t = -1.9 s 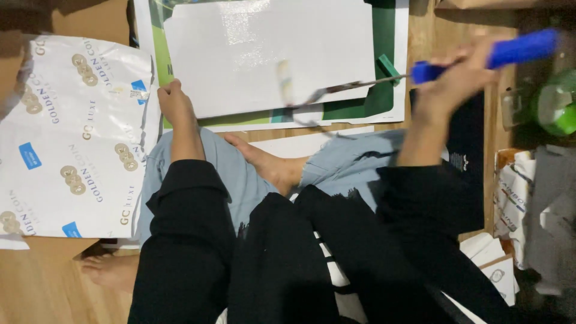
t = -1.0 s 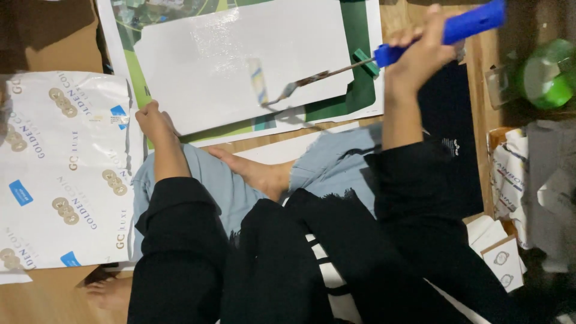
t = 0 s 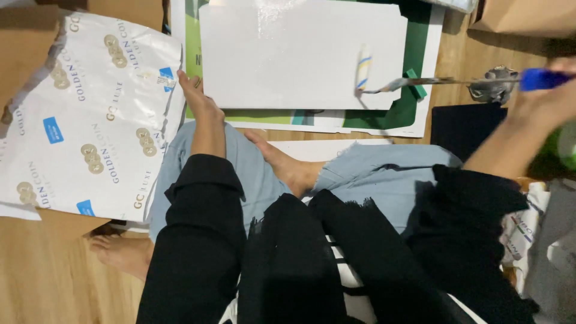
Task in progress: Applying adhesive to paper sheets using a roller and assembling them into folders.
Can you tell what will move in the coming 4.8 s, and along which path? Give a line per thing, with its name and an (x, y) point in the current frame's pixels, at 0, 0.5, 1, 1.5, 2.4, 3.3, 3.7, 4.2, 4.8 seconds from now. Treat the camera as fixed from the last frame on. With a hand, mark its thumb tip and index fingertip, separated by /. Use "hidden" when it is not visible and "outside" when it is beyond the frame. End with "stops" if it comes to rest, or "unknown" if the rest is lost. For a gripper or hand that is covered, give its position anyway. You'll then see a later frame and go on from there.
blue-handled paint roller: (522, 80) (447, 65) (428, 79) (339, 83) (290, 57) (268, 55) (244, 50) (248, 45) (278, 80)
left hand: (177, 73)/(195, 74) (170, 78)/(198, 76) (174, 85)/(193, 81) (141, 102)/(152, 81) (142, 112)/(151, 91) (161, 90)/(189, 78) (167, 75)/(188, 69) (170, 71)/(191, 59) (169, 68)/(195, 63)
right hand: outside/(568, 73) (519, 22)/(503, 37) (474, 53)/(490, 48) (363, 72)/(367, 75) (308, 35)/(318, 39) (283, 33)/(300, 36) (254, 37)/(266, 41) (248, 39)/(263, 40) (287, 75)/(300, 79)

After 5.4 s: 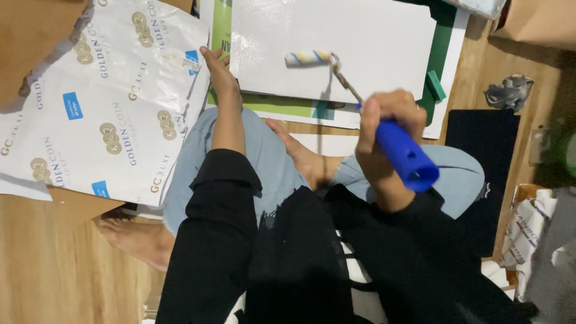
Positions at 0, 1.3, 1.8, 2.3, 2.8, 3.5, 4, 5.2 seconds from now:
blue-handled paint roller: (365, 110) (530, 97) (517, 62) outside (562, 130) (565, 88) hidden (527, 51)
glossy white notched paper sheet: (329, 50) (329, 50) (329, 50) (329, 50) (321, 51) (316, 48) (320, 49) (335, 47)
left hand: (200, 51)/(221, 48) (224, 53)/(224, 52) (224, 44)/(225, 47) (221, 61)/(223, 51) (228, 65)/(226, 53) (228, 64)/(226, 50) (229, 64)/(223, 52) (259, 16)/(259, 6)
right hand: (367, 109)/(379, 114) (575, 143)/(565, 116) (537, 88)/(501, 80) outside outside outside unknown

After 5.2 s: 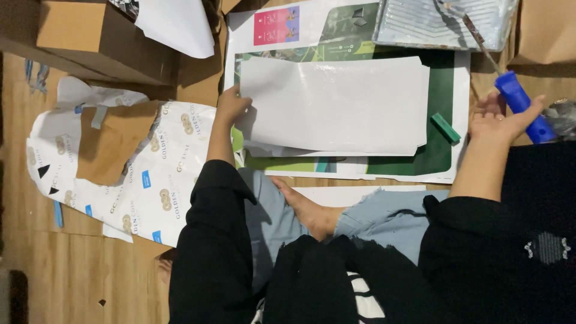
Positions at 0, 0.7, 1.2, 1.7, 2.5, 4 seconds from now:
blue-handled paint roller: (506, 81) (503, 72) (497, 66) (491, 69) (484, 77) (484, 77)
glossy white notched paper sheet: (333, 105) (289, 66) (263, 41) stops
stack of white notched paper sheets: (315, 152) (315, 152) (315, 152) (315, 152) (317, 121) (328, 112)
right hand: (542, 98)/(505, 101) (539, 81)/(504, 89) (528, 68)/(497, 78) (522, 76)/(488, 81) (413, 141)/(405, 143) (405, 123)/(427, 125)

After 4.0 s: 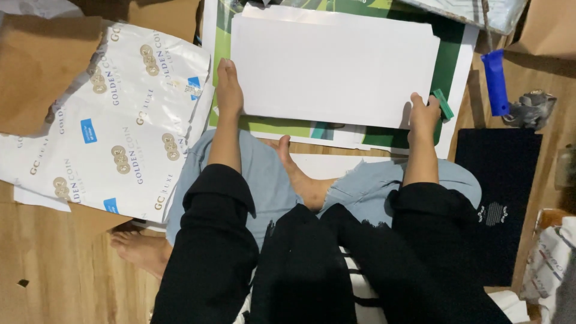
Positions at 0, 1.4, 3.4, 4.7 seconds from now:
stack of white notched paper sheets: (333, 69) (333, 66) (340, 67) (297, 103)
right hand: (414, 94)/(431, 98) (413, 95)/(431, 94) (434, 94)/(429, 93) (446, 96)/(440, 91)

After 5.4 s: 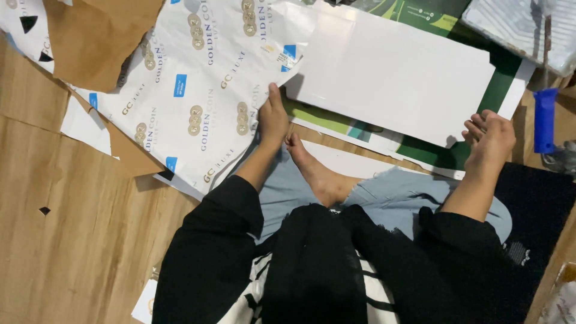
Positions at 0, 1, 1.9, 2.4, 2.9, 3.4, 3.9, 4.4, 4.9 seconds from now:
blue-handled paint roller: (545, 97) (545, 97) (545, 97) (545, 97) (545, 97) (545, 97) (544, 104) outside (567, 54)
stack of white notched paper sheets: (389, 76) (389, 76) (391, 77) (391, 83) (386, 84) (390, 86) (388, 86) (393, 85) (397, 85)
white Golden Coin paper wrapper: (176, 72) (188, 49) stops
left hand: (271, 84)/(278, 83) (328, 87)/(328, 78) (303, 72)/(289, 79) (315, 67)/(289, 81) (306, 95)/(287, 81) (306, 119)/(296, 66) (300, 113)/(292, 65) (301, 107)/(294, 64) (311, 107)/(300, 64)
right hand: (492, 116)/(486, 112) (533, 129)/(529, 130) (460, 113)/(473, 124) (465, 118)/(468, 134) (471, 123)/(469, 136) (481, 129)/(481, 140) (550, 131)/(519, 132) outside (537, 76)/(546, 67)

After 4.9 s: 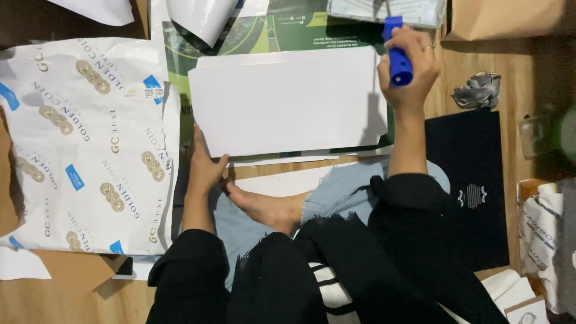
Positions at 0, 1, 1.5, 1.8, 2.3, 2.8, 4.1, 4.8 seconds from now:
blue-handled paint roller: (394, 29) (382, 70) (364, 74) (381, 69) (381, 75) (375, 79) (438, 74) (505, 51)
stack of white notched paper sheets: (288, 102) (286, 110) (282, 103) (285, 104) (288, 105) (285, 107) (275, 100) (275, 100)
left hand: (225, 155)/(193, 123) (212, 127)/(207, 128) (216, 134)/(219, 139) (207, 133)/(204, 137) (199, 132)/(193, 132) (202, 134)/(198, 131) (223, 131)/(224, 117) (228, 131)/(227, 125)
right hand: (385, 54)/(387, 44) (376, 103)/(399, 86) (354, 108)/(370, 96) (378, 102)/(392, 96) (371, 101)/(392, 88) (365, 104)/(384, 90) (501, 27)/(478, 48) (573, 15)/(552, 30)

